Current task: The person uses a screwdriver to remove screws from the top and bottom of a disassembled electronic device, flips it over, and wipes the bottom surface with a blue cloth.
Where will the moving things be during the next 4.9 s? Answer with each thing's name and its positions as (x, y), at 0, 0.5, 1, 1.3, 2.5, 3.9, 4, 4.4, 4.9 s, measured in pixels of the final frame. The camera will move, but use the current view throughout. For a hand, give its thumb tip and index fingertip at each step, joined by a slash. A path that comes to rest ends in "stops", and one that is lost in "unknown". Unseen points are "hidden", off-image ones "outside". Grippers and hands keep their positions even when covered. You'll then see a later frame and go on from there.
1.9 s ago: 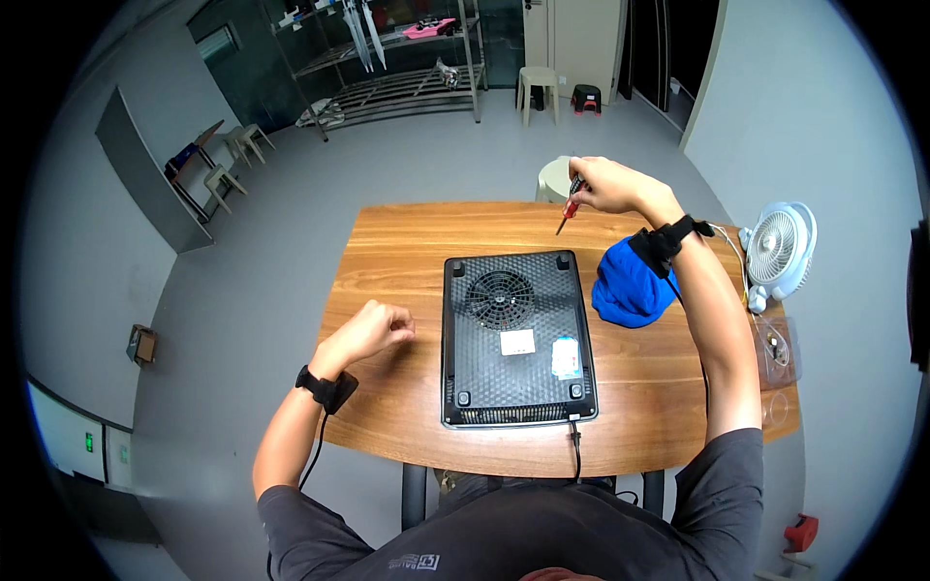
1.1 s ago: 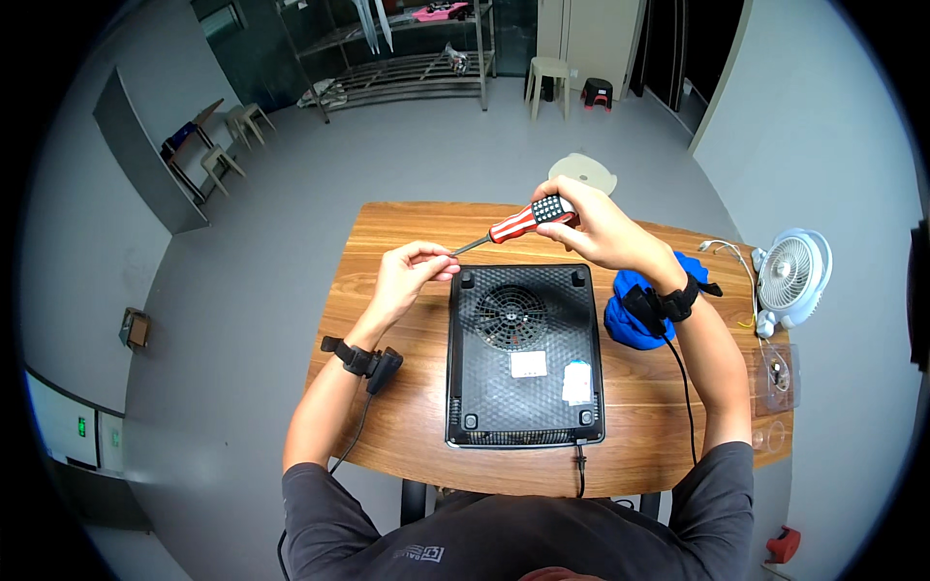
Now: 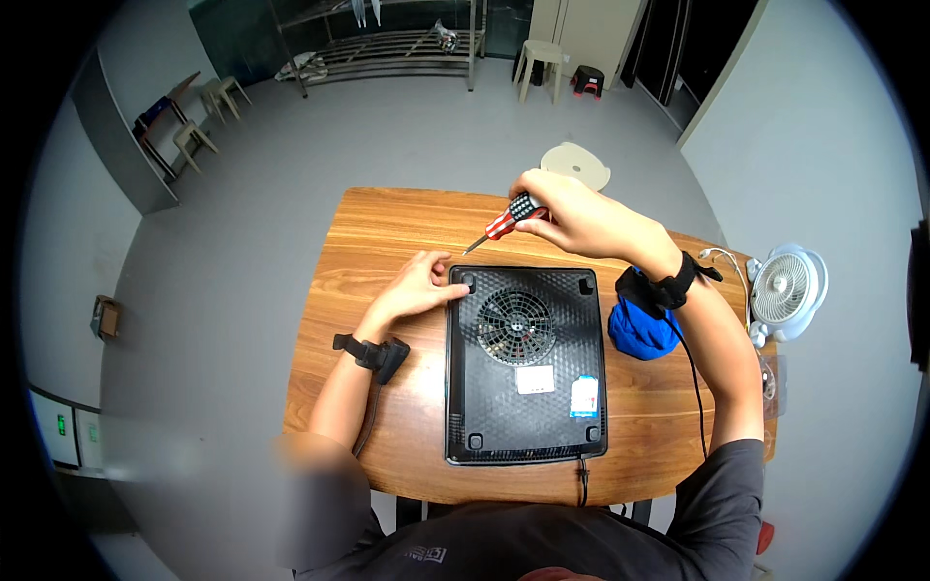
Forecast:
red and white handled screwdriver: (503, 224) (470, 235) (463, 240) (460, 243) (461, 243) (462, 248) (466, 238) (458, 250) (456, 250)
left hand: (465, 290)/(445, 257) (474, 307)/(453, 270) (475, 309)/(454, 272) (476, 310)/(453, 275) (473, 312)/(453, 276) (471, 310)/(448, 284) (472, 310)/(449, 284) (474, 310)/(451, 280) (474, 311)/(454, 277)
right hand: (521, 227)/(521, 201) (483, 235)/(479, 212) (471, 246)/(476, 220) (459, 249)/(474, 220) (463, 236)/(450, 215) (455, 230)/(468, 206) (459, 232)/(467, 205) (453, 237)/(464, 216) (449, 237)/(461, 216)

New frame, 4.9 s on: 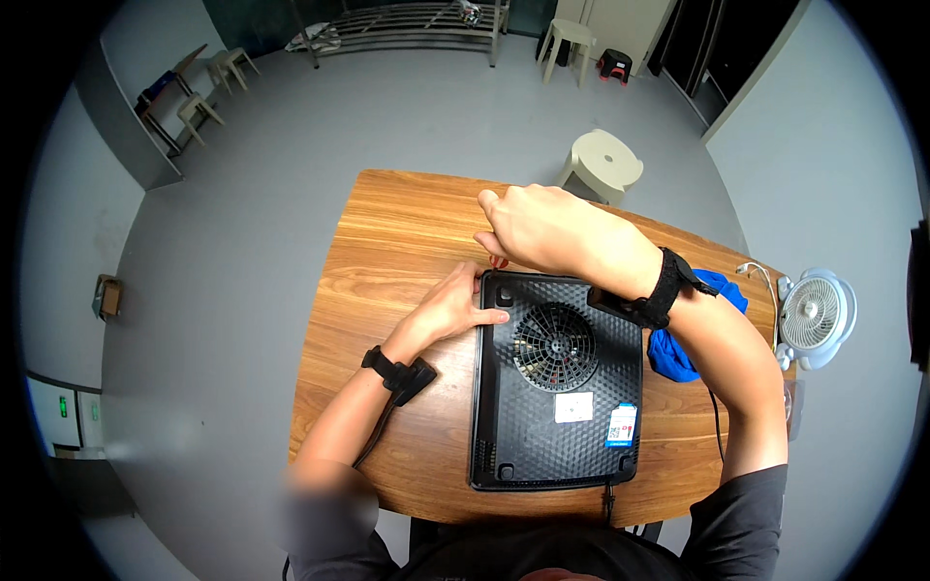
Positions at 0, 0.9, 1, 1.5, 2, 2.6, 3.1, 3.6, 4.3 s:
red and white handled screwdriver: (497, 259) (490, 258) (491, 256) (488, 257) (492, 250) (495, 240) (493, 254) (495, 255) (520, 235)
right hand: (490, 243)/(504, 218) (491, 250)/(504, 223) (493, 248)/(508, 220) (491, 250)/(503, 225) (500, 246)/(514, 222) (500, 256)/(501, 218) (497, 251)/(508, 224) (489, 246)/(508, 223) (527, 231)/(548, 209)

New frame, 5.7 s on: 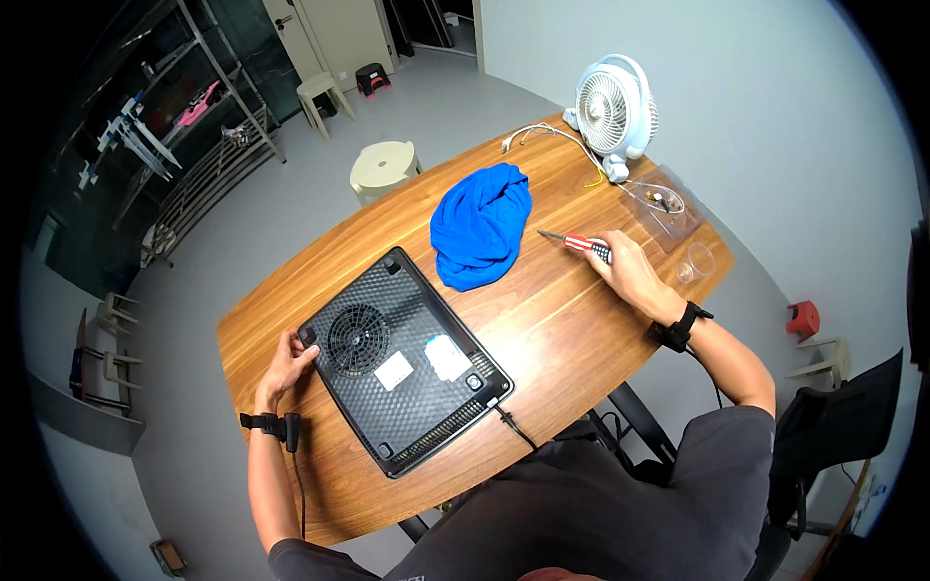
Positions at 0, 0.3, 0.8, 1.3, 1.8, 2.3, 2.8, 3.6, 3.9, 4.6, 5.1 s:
red and white handled screwdriver: (580, 244) (575, 266) (575, 282) stops
blue cloth: (480, 225) (480, 225) (480, 225) (457, 229) (414, 283) (419, 282) (442, 233) (410, 249) (416, 246) (424, 247) (405, 245)
left hand: (317, 348)/(302, 335) (319, 348)/(302, 335) (325, 353)/(294, 326) (395, 413)/(371, 353) (403, 398)/(389, 348) unknown
right hand: (589, 256)/(600, 246) (583, 285)/(596, 271) (530, 253)/(525, 220) (464, 222)/(456, 207) (394, 297)/(374, 275) (401, 286)/(374, 271) (420, 129)/(427, 131) (398, 299)/(385, 290) (398, 284)/(391, 274) (393, 277)/(387, 257) (384, 280)/(371, 273)

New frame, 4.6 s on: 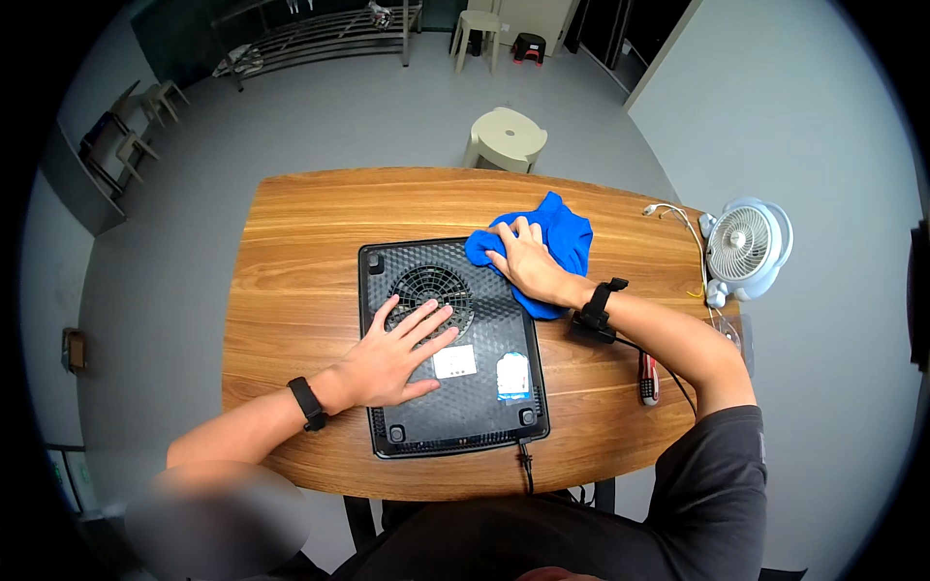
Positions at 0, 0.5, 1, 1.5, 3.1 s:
blue cloth: (541, 251) (532, 241) (510, 235) (494, 246) (376, 251)
right hand: (490, 257)/(495, 234) (484, 255)/(476, 240) (446, 246)/(437, 234) (495, 271)/(468, 242) (403, 264)/(385, 274)

